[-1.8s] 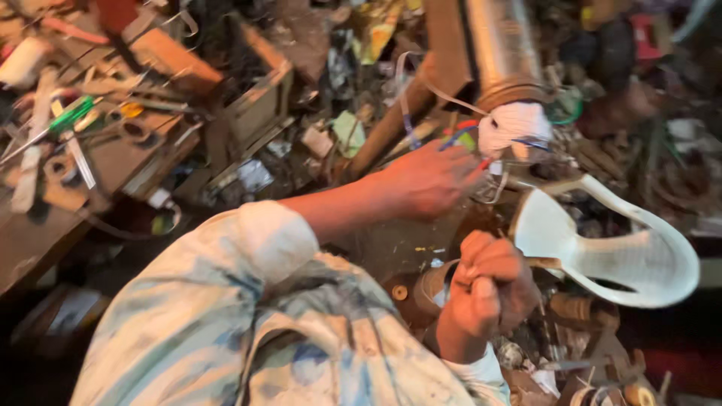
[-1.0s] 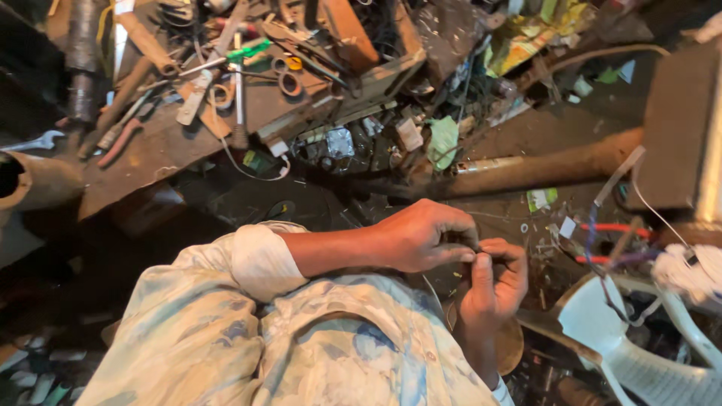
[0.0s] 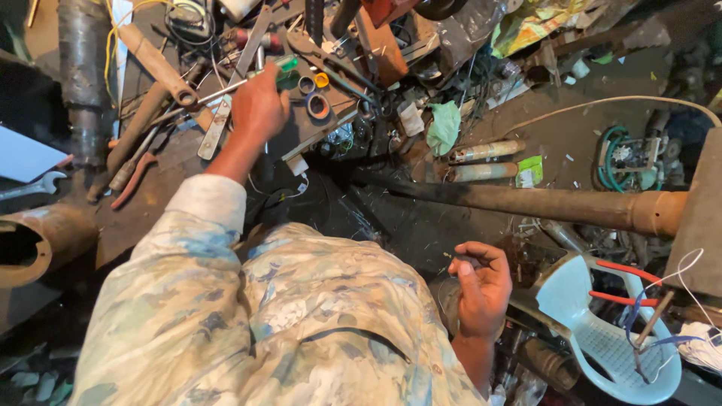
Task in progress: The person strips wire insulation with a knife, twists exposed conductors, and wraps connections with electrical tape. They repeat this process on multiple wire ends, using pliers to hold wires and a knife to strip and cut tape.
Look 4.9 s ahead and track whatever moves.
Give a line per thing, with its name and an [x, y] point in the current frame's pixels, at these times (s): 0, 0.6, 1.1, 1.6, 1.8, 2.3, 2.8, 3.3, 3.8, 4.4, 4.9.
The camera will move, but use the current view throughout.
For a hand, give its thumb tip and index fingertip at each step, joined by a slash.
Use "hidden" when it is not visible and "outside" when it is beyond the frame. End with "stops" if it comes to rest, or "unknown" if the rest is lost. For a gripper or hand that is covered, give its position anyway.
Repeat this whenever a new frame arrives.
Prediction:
blue electrical tape roll: [318, 107] [385, 163] [445, 214] [469, 238] [452, 242] [452, 243] [458, 236] [447, 233] [422, 239] [449, 290] [490, 335]
spliced white and blue motor wire: [637, 359] [637, 359] [637, 359] [637, 359] [637, 359] [637, 359] [637, 359] [637, 359] [637, 359] [637, 359] [618, 369]
left hand: [301, 82]/[288, 54] [333, 118]/[334, 103] [424, 250]/[438, 231] [467, 289]/[478, 271] [467, 295]/[477, 279] [471, 301]/[479, 284] [470, 287]/[476, 272] [450, 273]/[448, 241] [430, 248]/[432, 236] [515, 323]/[533, 310] [603, 360]/[624, 354]
right hand: [464, 264]/[470, 248] [460, 258]/[467, 243] [435, 252]/[458, 207] [496, 282]/[502, 249] [492, 300]/[508, 281] [491, 298]/[501, 297] [500, 277]/[504, 274] [464, 267]/[463, 260] [428, 260]/[433, 254] [484, 332]/[489, 326] [526, 389]/[527, 374]

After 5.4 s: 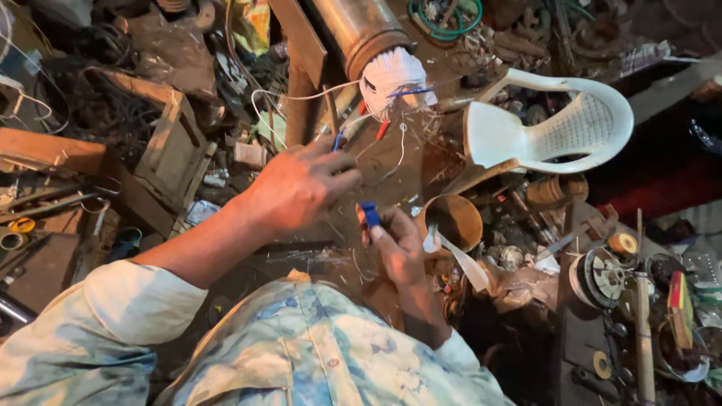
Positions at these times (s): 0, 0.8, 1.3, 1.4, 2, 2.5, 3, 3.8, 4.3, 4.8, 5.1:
blue electrical tape roll: [370, 215] [376, 163] [365, 164] [363, 165] [362, 182] [363, 193] [362, 155] [367, 146] [363, 181] [362, 133] [358, 131]
spliced white and blue motor wire: [355, 180] [356, 168] [354, 169] [355, 170] [352, 174] [348, 179] [364, 177] [368, 165] stops
left hand: [336, 199]/[353, 177] [330, 183]/[344, 159] [337, 172]/[360, 137] [336, 175]/[362, 146] [345, 180]/[353, 162] [339, 204]/[354, 175] [359, 191]/[350, 167] [346, 183]/[351, 158] [351, 170]/[359, 155] [361, 152]/[353, 151] [360, 145]/[352, 151]
right hand: [375, 230]/[373, 221] [377, 179]/[374, 172] [364, 182]/[365, 175] [364, 183]/[364, 175] [363, 196]/[364, 193] [402, 204]/[374, 185] [348, 193]/[357, 176] [363, 159]/[370, 147] [364, 198]/[364, 201] [361, 184]/[361, 168] [361, 169]/[368, 158]

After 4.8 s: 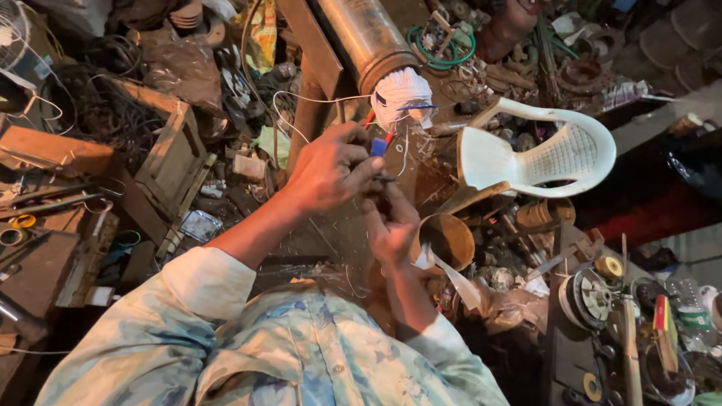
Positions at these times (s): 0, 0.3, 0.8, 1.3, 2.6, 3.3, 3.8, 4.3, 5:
blue electrical tape roll: [378, 149] [374, 147] [376, 145] [383, 151] [395, 188] [376, 175] [396, 178] [380, 159] [392, 171]
spliced white and blue motor wire: [381, 177] [382, 176] [378, 176] [390, 179] [378, 185] [383, 185] [378, 182] [386, 175] [367, 173]
left hand: [377, 167]/[368, 165] [376, 160]/[366, 166] [379, 159]/[372, 160] [381, 165]/[373, 163] [359, 202]/[371, 177] [375, 180]/[368, 171] [367, 206]/[369, 195] [382, 183]/[379, 162] [352, 218]/[364, 172]
right hand: [373, 197]/[373, 182] [374, 183]/[382, 173] [377, 183]/[388, 169] [386, 174]/[394, 174] [416, 189]/[400, 187] [365, 193]/[367, 186] [416, 194]/[404, 178] [373, 178]/[376, 175] [415, 183]/[408, 164]

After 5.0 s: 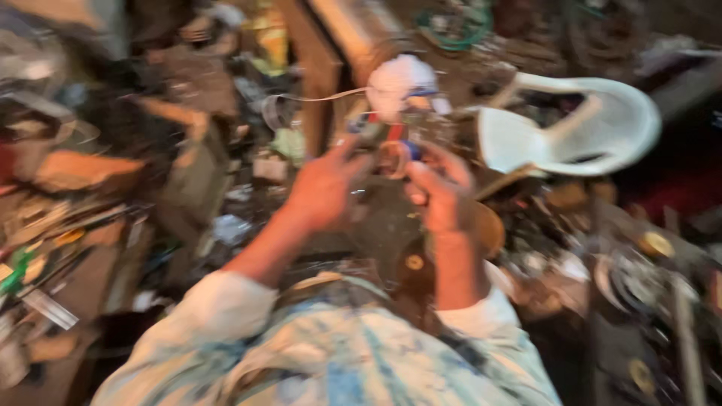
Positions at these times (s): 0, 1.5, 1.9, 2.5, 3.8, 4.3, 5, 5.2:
blue electrical tape roll: [399, 157] hidden hidden [408, 146] [389, 135] [396, 139] [409, 153] [388, 134]
spliced white and blue motor wire: [375, 161] hidden hidden [398, 164] [398, 159] [399, 160] [392, 159] [397, 152]
left hand: [363, 208]/[371, 160] [410, 143]/[396, 140] [412, 133]/[416, 106] [402, 172]/[398, 153] [400, 143]/[384, 156] [387, 178]/[391, 142] [384, 178]/[381, 159] [391, 146]/[379, 152]
right hand: [423, 167]/[416, 148] [426, 145]/[428, 139] [426, 138]/[426, 136] [432, 166]/[430, 164] [387, 187]/[392, 162] [391, 172]/[387, 160] [442, 158]/[418, 154] [409, 164]/[404, 158]

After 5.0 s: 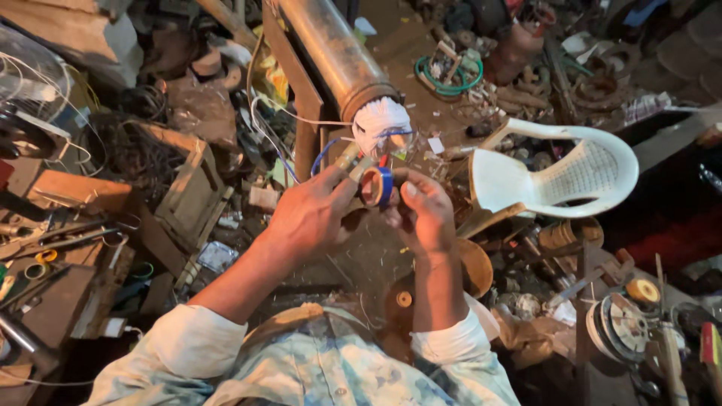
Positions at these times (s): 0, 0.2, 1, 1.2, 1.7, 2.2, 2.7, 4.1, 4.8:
blue electrical tape roll: [378, 187] [359, 168] [385, 198] [364, 165] [359, 178] [379, 183] [360, 173] [389, 197] [389, 197]
spliced white and blue motor wire: [361, 192] [367, 186] [366, 189] [367, 183] [364, 188] [362, 192] [362, 183] [372, 189] [387, 189]
left hand: [353, 210]/[351, 192] [361, 180]/[350, 185] [351, 219]/[361, 193] [367, 189]/[356, 187] [354, 193]/[346, 181] [365, 205]/[356, 195] [361, 190]/[347, 182] [359, 207]/[366, 192] [388, 197]/[381, 174]
right hand: [409, 193]/[387, 189] [380, 197]/[377, 191] [408, 195]/[386, 194] [388, 195]/[385, 186] [361, 196]/[360, 193] [406, 181]/[390, 186] [356, 184]/[355, 174] [404, 182]/[397, 187] [383, 201]/[380, 188]

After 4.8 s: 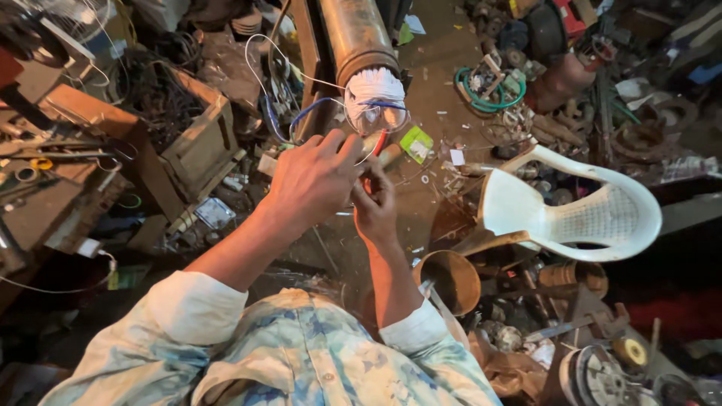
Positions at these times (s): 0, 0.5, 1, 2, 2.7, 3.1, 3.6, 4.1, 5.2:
blue electrical tape roll: [366, 173] [365, 169] [343, 294] [384, 260] [249, 180] [138, 188] [20, 196] stops
spliced white and blue motor wire: [358, 165] [357, 161] [362, 146] [351, 149] [255, 127] [255, 127] [255, 127] [255, 127] [287, 145]
left hand: [353, 171]/[350, 144] [354, 159]/[345, 158] [358, 146]/[353, 136] [358, 165]/[361, 150] [207, 175]/[234, 171] [53, 198]/[56, 176] [82, 192]/[64, 157] [253, 132]/[266, 129] [291, 150]/[301, 135]
right hand: [353, 177]/[354, 164] [360, 177]/[358, 158] [340, 217]/[354, 216] [388, 253]/[366, 242] [184, 198]/[205, 159] [217, 213]/[232, 181] [219, 226]/[235, 198] [261, 254]/[275, 230] [334, 177]/[323, 161]

